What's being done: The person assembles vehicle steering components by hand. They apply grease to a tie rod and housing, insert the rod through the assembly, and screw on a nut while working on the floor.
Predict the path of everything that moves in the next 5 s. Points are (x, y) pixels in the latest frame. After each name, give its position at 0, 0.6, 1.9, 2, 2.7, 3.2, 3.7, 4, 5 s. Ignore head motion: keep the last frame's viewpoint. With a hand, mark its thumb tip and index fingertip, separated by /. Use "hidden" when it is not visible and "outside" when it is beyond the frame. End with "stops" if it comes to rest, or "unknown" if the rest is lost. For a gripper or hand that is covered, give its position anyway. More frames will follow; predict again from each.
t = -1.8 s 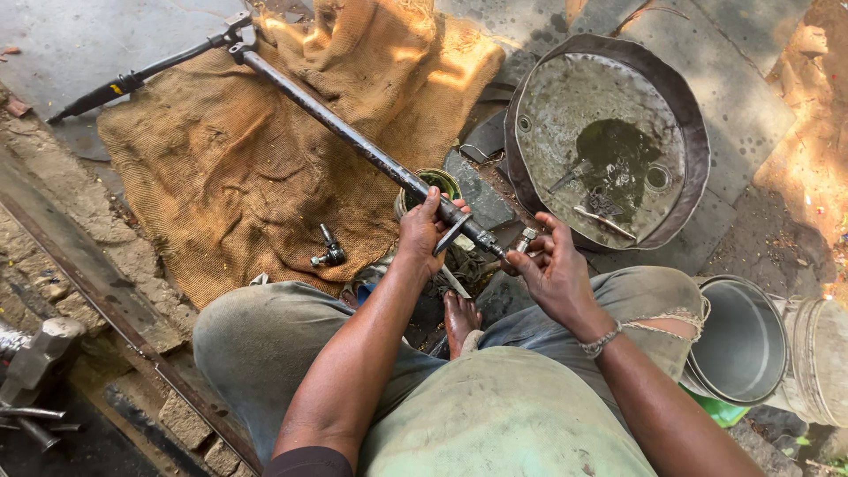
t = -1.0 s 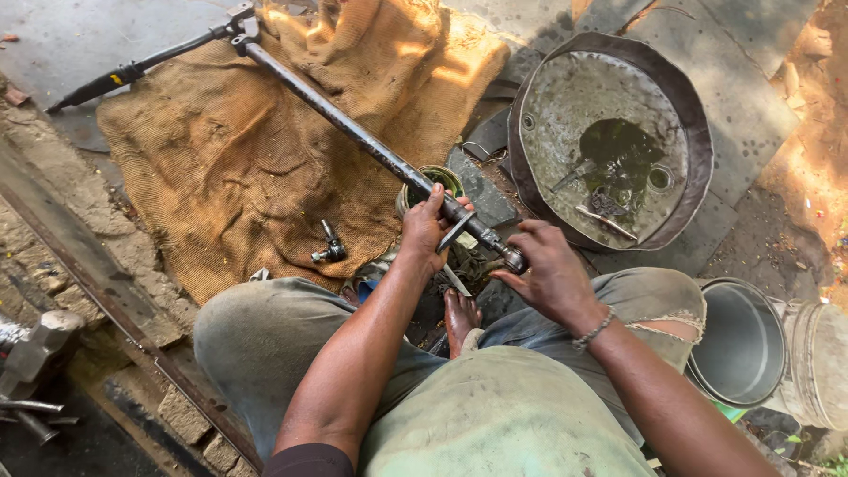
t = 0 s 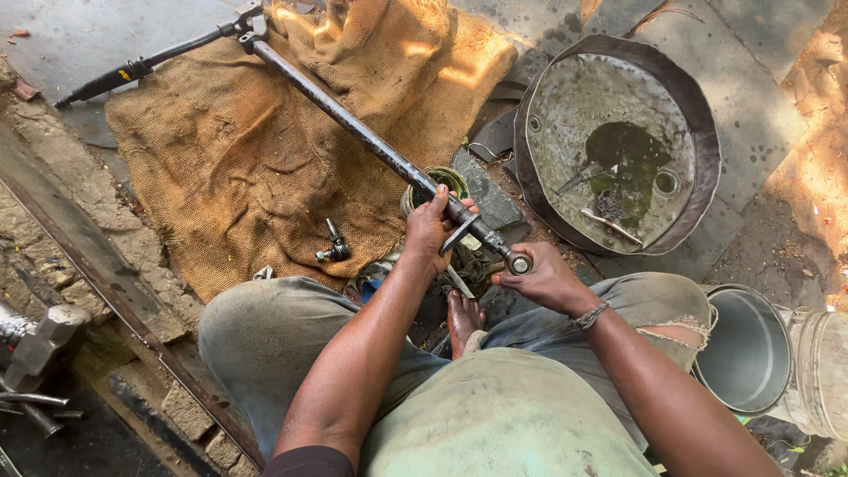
left hand: (440, 185)/(457, 199) (441, 187)/(452, 200) (444, 190)/(455, 204) (444, 190)/(454, 204) (442, 189)/(452, 203) (448, 190)/(456, 207) (481, 215)/(468, 228) (481, 219)/(469, 228) (479, 222)/(467, 232)
right hand: (492, 280)/(509, 277) (490, 270)/(498, 270) (511, 239)/(516, 229) (518, 231)/(509, 234) (511, 271)/(517, 256) (497, 277)/(513, 255) (503, 295)/(509, 281) (489, 290)/(493, 275) (485, 291)/(507, 262)

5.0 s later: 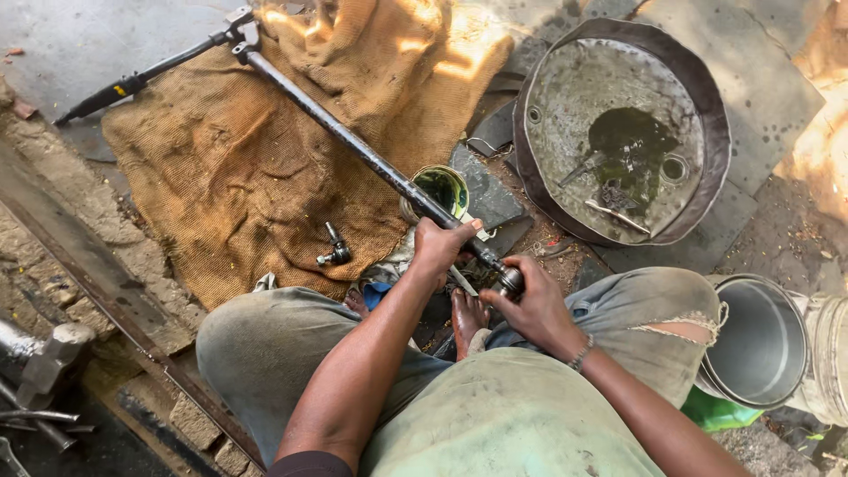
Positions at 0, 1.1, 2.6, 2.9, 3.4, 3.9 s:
right hand: (485, 295)/(507, 264) (527, 235)/(514, 262) (496, 293)/(501, 279) (484, 287)/(502, 262) (487, 280)/(500, 273) (499, 271)/(508, 264)

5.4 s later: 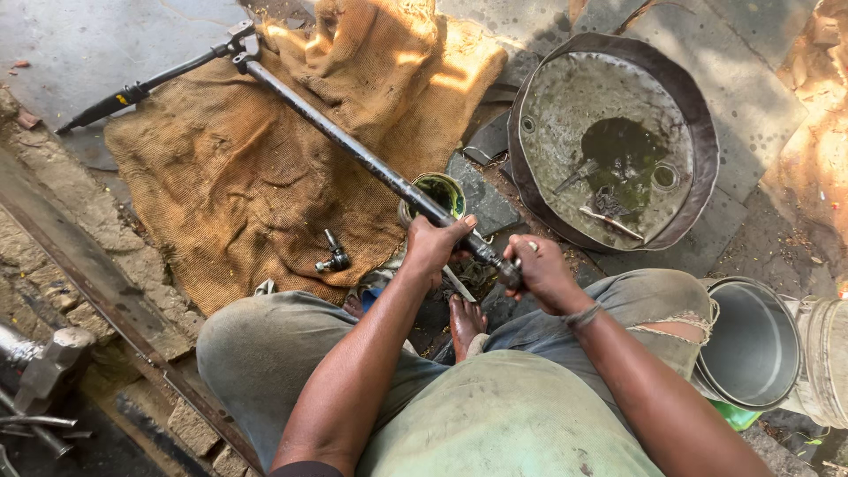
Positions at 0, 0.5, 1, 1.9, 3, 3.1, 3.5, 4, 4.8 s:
right hand: (512, 238)/(504, 256) (492, 294)/(506, 263) (487, 292)/(499, 279) (485, 273)/(484, 282) (486, 280)/(503, 267) (494, 272)/(498, 271) (520, 246)/(501, 268) (501, 245)/(504, 259) (502, 286)/(502, 266)

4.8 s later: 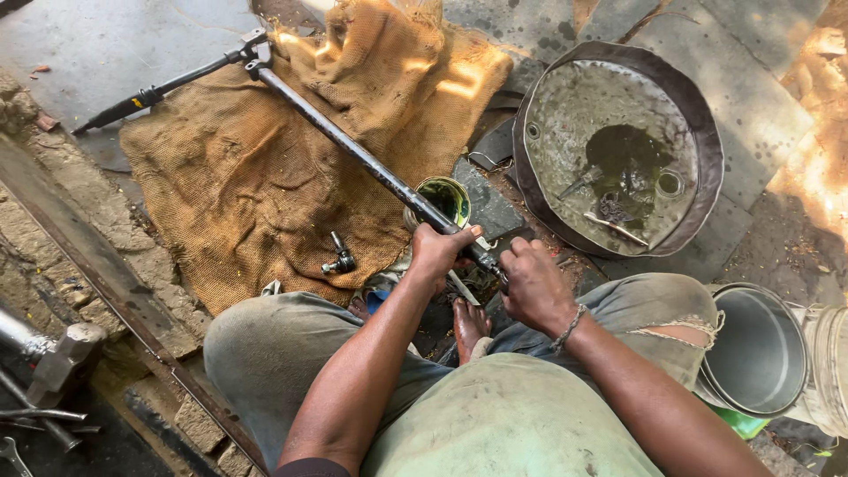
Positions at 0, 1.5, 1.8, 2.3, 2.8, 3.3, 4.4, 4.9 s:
long black steering rod assembly: (358, 152) (362, 160) (362, 154) (368, 162) (362, 161) (363, 166) (364, 165) (358, 173)
metal tie rod end ball joint: (502, 276) (500, 291) (498, 290) (498, 296) (495, 294) (487, 307) (482, 314) (477, 311)
left hand: (477, 228)/(464, 239) (474, 237)/(463, 248) (470, 237)/(454, 243) (466, 242)/(452, 247) (444, 243)/(424, 241) (466, 261)/(436, 263) (461, 268)/(435, 265) (461, 268)/(437, 269)
right hand: (508, 287)/(508, 267) (492, 295)/(506, 291) (485, 298)/(500, 290) (485, 302)/(501, 297) (487, 301)/(498, 292) (470, 330)/(494, 312) (468, 331)/(478, 312) (464, 315)/(479, 305)

